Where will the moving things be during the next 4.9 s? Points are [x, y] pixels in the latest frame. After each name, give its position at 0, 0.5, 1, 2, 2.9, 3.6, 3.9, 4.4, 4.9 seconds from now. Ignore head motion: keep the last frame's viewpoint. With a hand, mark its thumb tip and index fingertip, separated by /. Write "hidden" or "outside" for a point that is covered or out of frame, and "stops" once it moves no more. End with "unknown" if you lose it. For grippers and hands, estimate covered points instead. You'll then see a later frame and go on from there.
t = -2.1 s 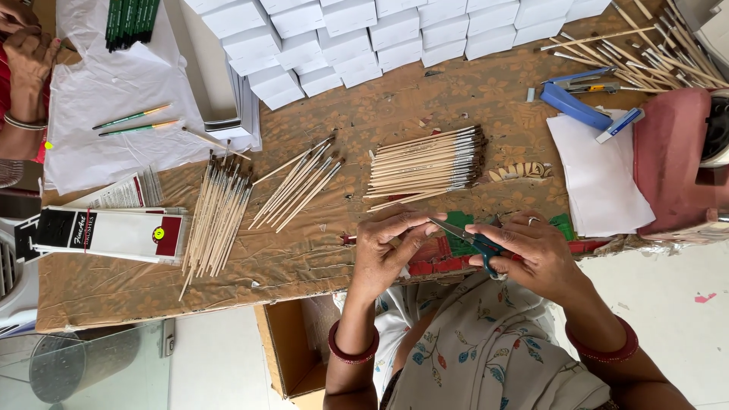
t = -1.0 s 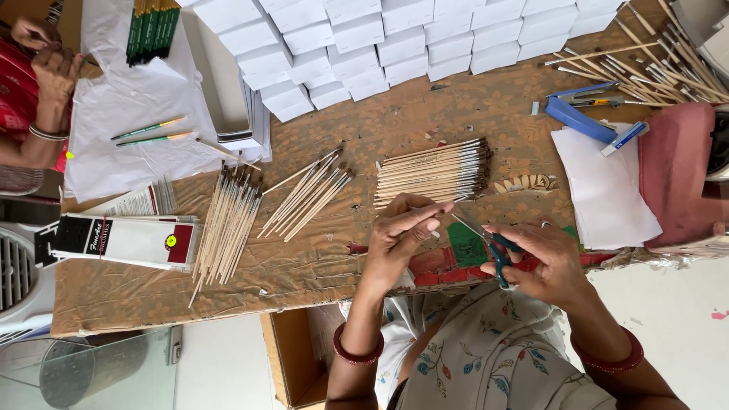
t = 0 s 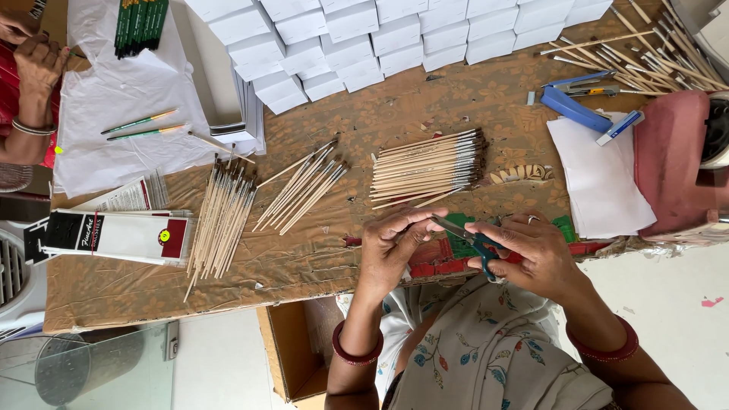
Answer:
teal-handled scissors: [476, 241] [490, 239] [493, 235] [477, 242] [479, 241] [487, 233] [495, 233] [478, 236] [477, 242]
thin wooden paintbrush: [406, 232] [342, 225] [311, 205] [311, 205] [311, 205] hidden hidden hidden hidden
thin wooden paintbrush: hidden [421, 203] [410, 202] [402, 230] [406, 235] [325, 213] stops
thin wooden paintbrush: hidden hidden hidden hidden [417, 198] [413, 192] [399, 207] [404, 220] [408, 233]
left hand: [427, 224]/[436, 211] [368, 194]/[377, 196] [449, 205]/[452, 182] [420, 218]/[430, 205] [424, 227]/[432, 213] [445, 201]/[446, 181] [429, 202]/[440, 169] [413, 214]/[425, 197] [428, 225]/[438, 209]
right hand: [485, 263]/[475, 223] [491, 263]/[487, 221] [490, 261]/[493, 218] [491, 264]/[476, 223] [488, 257]/[479, 223] [485, 259]/[486, 216] [492, 259]/[495, 214] [492, 262]/[479, 220] [485, 264]/[478, 223]

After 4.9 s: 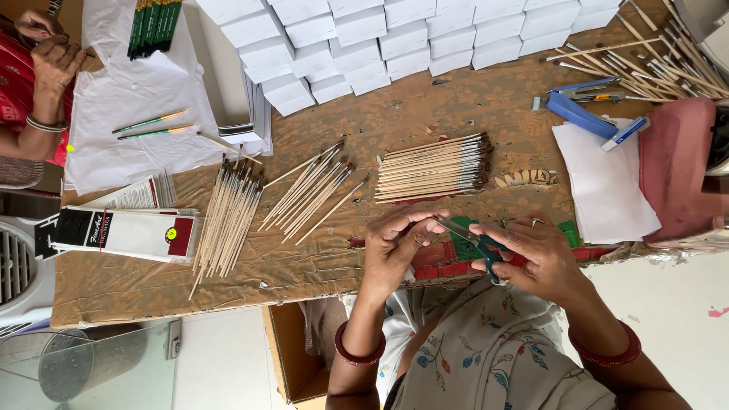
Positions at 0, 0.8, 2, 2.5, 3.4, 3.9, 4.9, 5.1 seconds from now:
teal-handled scissors: [478, 243] [489, 236] [483, 241] [478, 243] [495, 242] [495, 238] [481, 248] [480, 246]
thin wooden paintbrush: hidden hidden [406, 223] [404, 236] [322, 215] [327, 209] stops
thin wooden paintbrush: hidden hidden hidden hidden hidden [413, 193] [410, 233] [411, 235]
left hand: [430, 225]/[441, 209] [392, 188]/[401, 170] [419, 216]/[432, 204] [429, 229]/[438, 214] [373, 185]/[374, 176] [444, 196]/[444, 186] [428, 224]/[438, 210] [435, 227]/[442, 214]
right hand: [486, 265]/[480, 224] [489, 263]/[488, 222] [486, 270]/[481, 223] [482, 269]/[479, 226] [490, 273]/[495, 228] [489, 267]/[496, 223] [486, 269]/[479, 227] [486, 270]/[479, 228]

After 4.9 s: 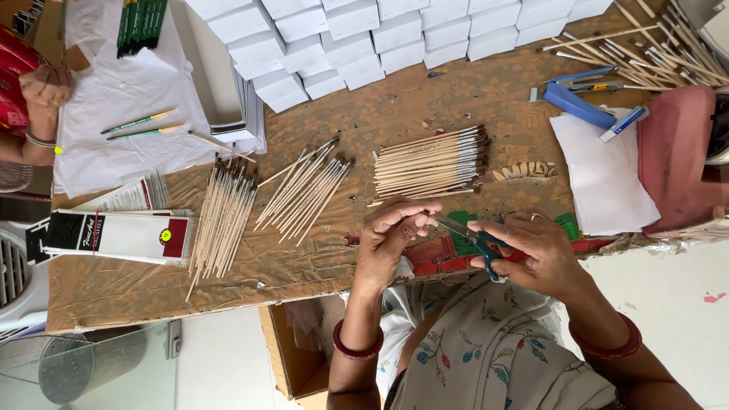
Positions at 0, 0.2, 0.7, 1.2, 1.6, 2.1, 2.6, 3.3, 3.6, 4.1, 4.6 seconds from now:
teal-handled scissors: [478, 241] [477, 240] [477, 239] [510, 230] [516, 227] [478, 244] [476, 245] [496, 228] [504, 229] [492, 238] [477, 245]
thin wooden paintbrush: [421, 196] [421, 196] [421, 196] [411, 199] [423, 211] [403, 228] [408, 236] [324, 216] stops
thin wooden paintbrush: hidden hidden hidden hidden hidden hidden hidden hidden [409, 194] [410, 225] [407, 235]
left hand: [424, 218]/[435, 203] [432, 221]/[438, 208] [427, 228]/[433, 212] [450, 202]/[454, 194] [450, 212]/[463, 182] [416, 216]/[429, 205] [434, 229]/[439, 216] [408, 205]/[426, 188] [436, 191]/[440, 177] [423, 224]/[434, 206] [425, 227]/[435, 215]
right hand: [483, 263]/[476, 221] [483, 263]/[476, 221] [482, 259]/[475, 222] [495, 254]/[511, 212] [501, 257]/[517, 210] [484, 266]/[474, 224] [481, 266]/[473, 225] [487, 254]/[495, 213] [494, 254]/[503, 214] [489, 266]/[489, 220] [486, 267]/[476, 227]

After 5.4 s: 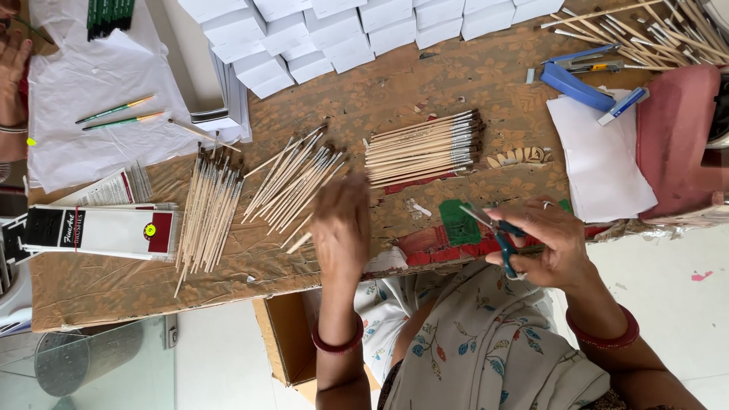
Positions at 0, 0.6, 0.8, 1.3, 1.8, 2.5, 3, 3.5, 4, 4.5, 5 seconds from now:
teal-handled scissors: [496, 230] [504, 216] [509, 215] [484, 229] [474, 231] [491, 221] [495, 216] [492, 220] [477, 232] [474, 235] [479, 229]
thin wooden paintbrush: [323, 222] [313, 211] [313, 211] [313, 211] [313, 211] hidden hidden hidden hidden hidden hidden
thin wooden paintbrush: hidden [410, 176] [410, 180] [405, 214] [404, 223] hidden hidden hidden hidden hidden hidden
thin wooden paintbrush: hidden hidden hidden hidden hidden hidden [416, 173] [412, 213] [401, 222] [402, 229] [363, 225]
left hand: [358, 186]/[361, 175] [442, 176]/[444, 161] [443, 185]/[457, 157] [421, 207]/[431, 189] [431, 217]/[437, 200] [410, 176]/[419, 163] [451, 171]/[454, 154] [431, 207]/[441, 189] [420, 213]/[429, 199] [430, 221]/[433, 207] [405, 212]/[412, 206]
right hand: [489, 260]/[493, 211] [491, 239]/[503, 198] [495, 241]/[509, 198] [487, 253]/[481, 208] [479, 255]/[473, 212] [487, 243]/[488, 205] [487, 242]/[496, 202] [491, 248]/[491, 204] [486, 256]/[472, 216] [476, 261]/[470, 218] [487, 250]/[477, 216]

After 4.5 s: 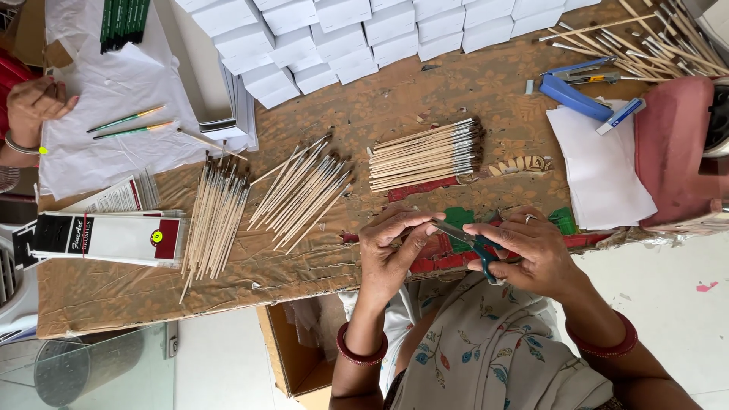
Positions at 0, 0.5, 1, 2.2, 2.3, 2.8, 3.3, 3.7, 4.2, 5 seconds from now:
teal-handled scissors: [476, 241] [481, 236] [497, 227] [475, 239] [475, 240] [475, 239] [475, 242] [474, 242] [475, 243] [497, 227]
thin wooden paintbrush: [406, 233] [368, 230] [319, 219] [319, 219] [319, 219] [319, 219] [319, 219] [319, 219] [319, 219] hidden
thin wooden paintbrush: hidden hidden [417, 181] [405, 229] [405, 229] [404, 234] [403, 233] [402, 235] [402, 237] hidden
left hand: [433, 227]/[436, 213] [408, 218]/[415, 212] [447, 179]/[448, 168] [421, 220]/[431, 207] [422, 222]/[432, 208] [431, 230]/[434, 216] [419, 227]/[430, 209] [425, 230]/[430, 215] [428, 233]/[433, 219] [446, 176]/[445, 168]
right hand: [478, 267]/[472, 225] [489, 256]/[479, 223] [490, 252]/[496, 214] [482, 262]/[471, 221] [481, 264]/[471, 222] [480, 260]/[472, 222] [480, 264]/[472, 222] [477, 264]/[468, 225] [479, 261]/[470, 224] [487, 254]/[496, 210]

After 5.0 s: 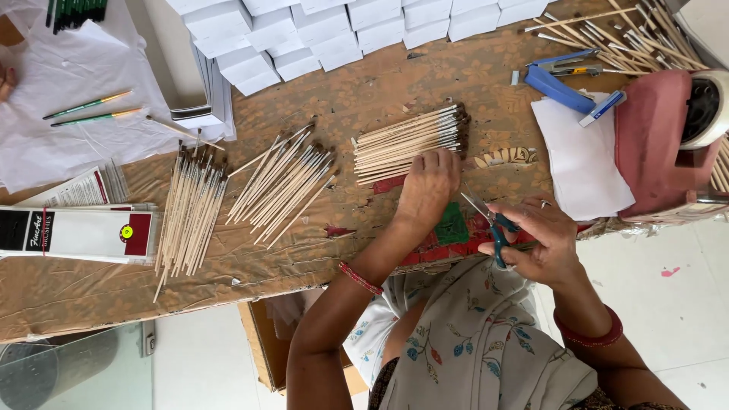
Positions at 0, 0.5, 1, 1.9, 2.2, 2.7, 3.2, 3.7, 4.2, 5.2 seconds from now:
teal-handled scissors: [493, 222] [492, 223] [495, 221] [483, 219] [459, 241] [455, 247] [455, 246] [465, 241] [462, 243] [457, 242]
small bunch of wooden paintbrushes: [406, 173] [403, 177] [394, 180] [378, 191] [378, 231] [379, 237] [382, 245] [301, 212] [380, 234] [389, 239]
thin wooden paintbrush: hidden hidden hidden hidden hidden hidden hidden hidden [385, 230] [325, 248]
left hand: [440, 170]/[440, 161] [434, 184]/[435, 168] [423, 174]/[430, 148] [391, 185]/[401, 175] [385, 226]/[395, 213] [400, 227]/[408, 217] [409, 237]/[416, 223] [324, 177]/[320, 162] [393, 224]/[401, 208] [414, 232]/[420, 218]
right hand: [482, 248]/[492, 204] [486, 245]/[491, 205] [490, 246]/[495, 206] [487, 246]/[486, 205] [465, 267]/[456, 225] [463, 268]/[452, 229] [463, 269]/[452, 229] [468, 267]/[462, 228] [471, 266]/[461, 227] [467, 261]/[454, 225]

